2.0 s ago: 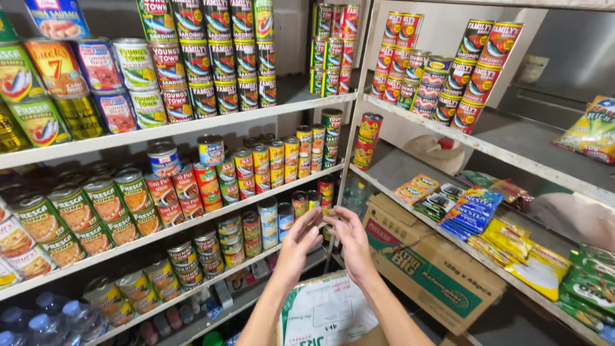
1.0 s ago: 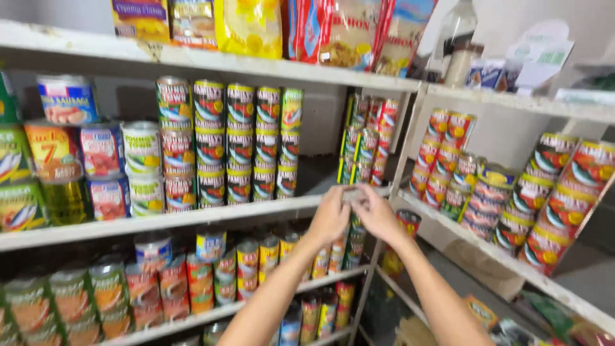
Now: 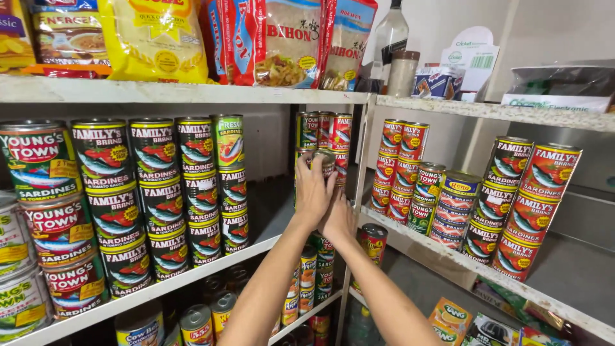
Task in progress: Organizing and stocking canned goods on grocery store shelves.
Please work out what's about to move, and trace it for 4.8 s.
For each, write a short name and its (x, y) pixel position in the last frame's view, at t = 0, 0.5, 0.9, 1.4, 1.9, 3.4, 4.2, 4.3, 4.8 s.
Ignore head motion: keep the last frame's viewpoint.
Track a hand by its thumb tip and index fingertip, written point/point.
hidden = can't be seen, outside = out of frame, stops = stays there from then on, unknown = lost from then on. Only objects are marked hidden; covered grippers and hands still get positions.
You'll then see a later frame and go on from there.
green Young's Town sardine can: (325, 163) (312, 190) (315, 227) (350, 287) outside outside outside outside outside
green Young's Town sardine can: hidden hidden (363, 227) (381, 279) outside outside outside outside outside
left hand: (334, 174)/(321, 155) (327, 186)/(287, 167) (295, 209)/(316, 206) (335, 268)/(345, 265) (334, 336)/(346, 325) outside outside outside outside
right hand: (311, 205)/(336, 185) (304, 207)/(329, 185) (355, 217)/(373, 208) (404, 255)/(377, 251) (422, 321)/(387, 322) outside outside outside outside

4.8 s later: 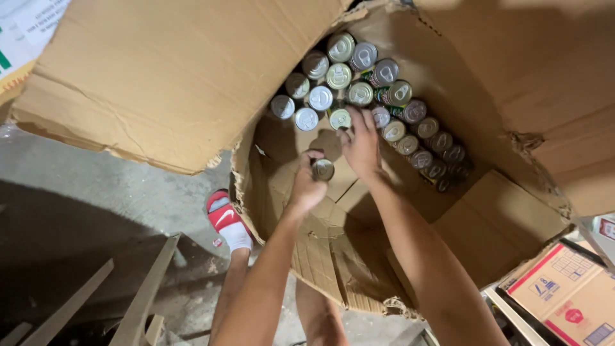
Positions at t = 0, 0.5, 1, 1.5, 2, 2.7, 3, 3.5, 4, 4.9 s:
green Young's Town sardine can: (323, 170) (330, 156) (328, 135) (329, 136) (329, 136) hidden hidden hidden hidden hidden
left hand: (323, 183)/(321, 157) (339, 164)/(330, 144) (333, 157)/(321, 129) (334, 161)/(318, 141) (330, 173)/(326, 149) unknown
right hand: (340, 137)/(345, 109) (336, 153)/(332, 147) (340, 140)/(339, 134) (339, 139)/(342, 136) (350, 157)/(344, 148) unknown

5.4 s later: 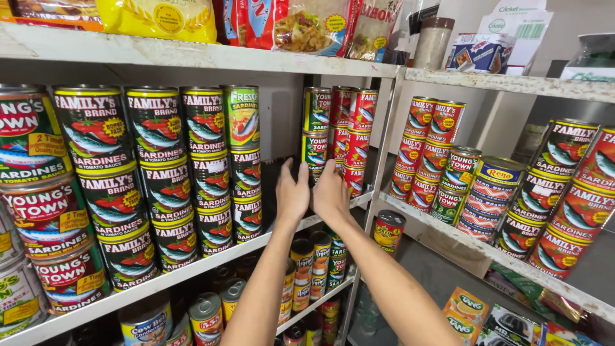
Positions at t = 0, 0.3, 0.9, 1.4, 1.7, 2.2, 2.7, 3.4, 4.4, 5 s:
green Young's Town sardine can: (317, 110) (310, 111) (314, 112) (323, 112) (354, 119) (407, 203) (421, 337) outside outside outside
green Young's Town sardine can: (314, 150) (306, 157) (311, 156) (312, 160) (312, 160) (339, 181) (361, 344) outside outside outside
green Young's Town sardine can: (314, 177) (304, 185) (317, 192) (315, 200) (315, 200) (315, 200) (315, 200) hidden hidden hidden
left hand: (303, 164)/(288, 159) (316, 167)/(296, 155) (310, 169)/(300, 154) (323, 173)/(301, 156) (322, 176)/(299, 157) (360, 205)/(334, 179) outside/(360, 332) outside outside outside
right hand: (315, 175)/(328, 170) (306, 181)/(323, 176) (309, 134)/(318, 116) (315, 127)/(324, 107) (342, 134)/(361, 111) (409, 208)/(410, 183) (420, 332)/(410, 315) outside outside outside

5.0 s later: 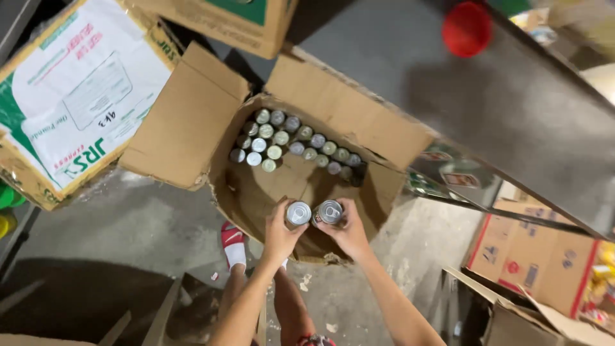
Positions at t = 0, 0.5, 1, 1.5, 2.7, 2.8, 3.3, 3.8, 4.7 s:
green Young's Town sardine can: (330, 213) (296, 165) (288, 155) (289, 155) (293, 156) (292, 157) (292, 157) hidden hidden
green Young's Town sardine can: (298, 214) (278, 184) (280, 184) (281, 181) (287, 170) (290, 172) (281, 167) hidden hidden
left hand: (306, 224)/(292, 199) (283, 191)/(272, 176) (285, 192)/(278, 177) (290, 186)/(278, 174) (284, 170)/(281, 174) (287, 173)/(281, 175) (286, 175)/(288, 172) (144, 194)/(149, 165) unknown
right hand: (317, 224)/(333, 202) (296, 176)/(302, 161) (287, 164)/(295, 153) (289, 164)/(296, 155) (297, 165)/(301, 159) (301, 167)/(301, 160) (299, 183)/(297, 171) (186, 187)/(176, 156) unknown

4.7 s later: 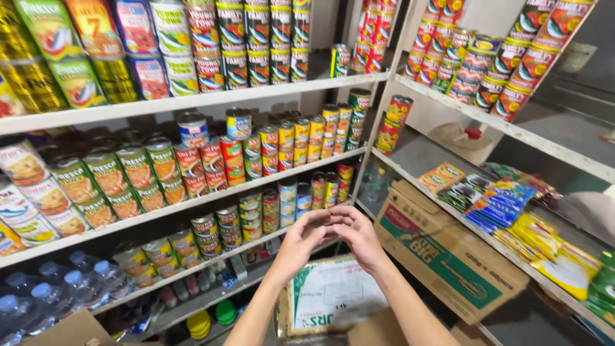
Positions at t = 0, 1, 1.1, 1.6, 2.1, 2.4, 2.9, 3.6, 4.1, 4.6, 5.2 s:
green Young's Town sardine can: (340, 61) (340, 61) (339, 55) (337, 60) (343, 42) (308, 47) (280, 56) (289, 61) (291, 73) (297, 78) (287, 77)
left hand: (323, 229)/(326, 213) (337, 63)/(336, 46) (341, 59)/(339, 41) (341, 49)/(340, 30) (278, 18)/(276, 3) outside outside outside outside outside outside
right hand: (337, 224)/(331, 211) (341, 57)/(337, 49) (347, 47)/(347, 37) (335, 58)/(343, 40) (332, 29)/(347, 21) (315, 19)/(314, 13) (285, 25)/(284, 17) (288, 32)/(288, 23) (290, 44)/(291, 35) (297, 50)/(297, 41) (279, 55)/(287, 35)

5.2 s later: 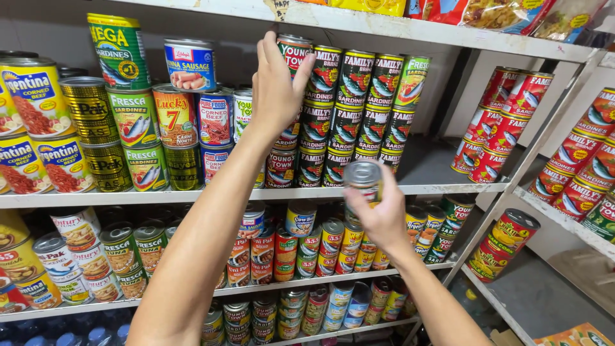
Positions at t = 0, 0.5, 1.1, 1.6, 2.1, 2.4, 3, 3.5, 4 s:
green Young's Town sardine can: (362, 190) (276, 177) (276, 179) (275, 178) (284, 190) (304, 186) (391, 227) (443, 230) (427, 184)
green Young's Town sardine can: (293, 60) (291, 62) (292, 64) (292, 62) (278, 60) (275, 58) (416, 137) (444, 158) (393, 168)
red Young's Town sardine can: (286, 135) (286, 135) (286, 135) (287, 117) (282, 122) (285, 121) (402, 185) (456, 193) (432, 151)
left hand: (310, 57)/(272, 29) (308, 56)/(274, 42) (308, 54)/(275, 45) (310, 55)/(275, 38) (298, 58)/(258, 25) (300, 62)/(253, 21) (443, 138)/(430, 110) (474, 153)/(451, 135) (416, 158)/(397, 145)
right hand: (356, 183)/(373, 156) (264, 197)/(277, 152) (265, 197)/(278, 156) (265, 196)/(278, 156) (267, 204)/(285, 165) (289, 199)/(303, 160) (384, 252)/(376, 207) (433, 251)/(435, 211) (424, 185)/(419, 161)

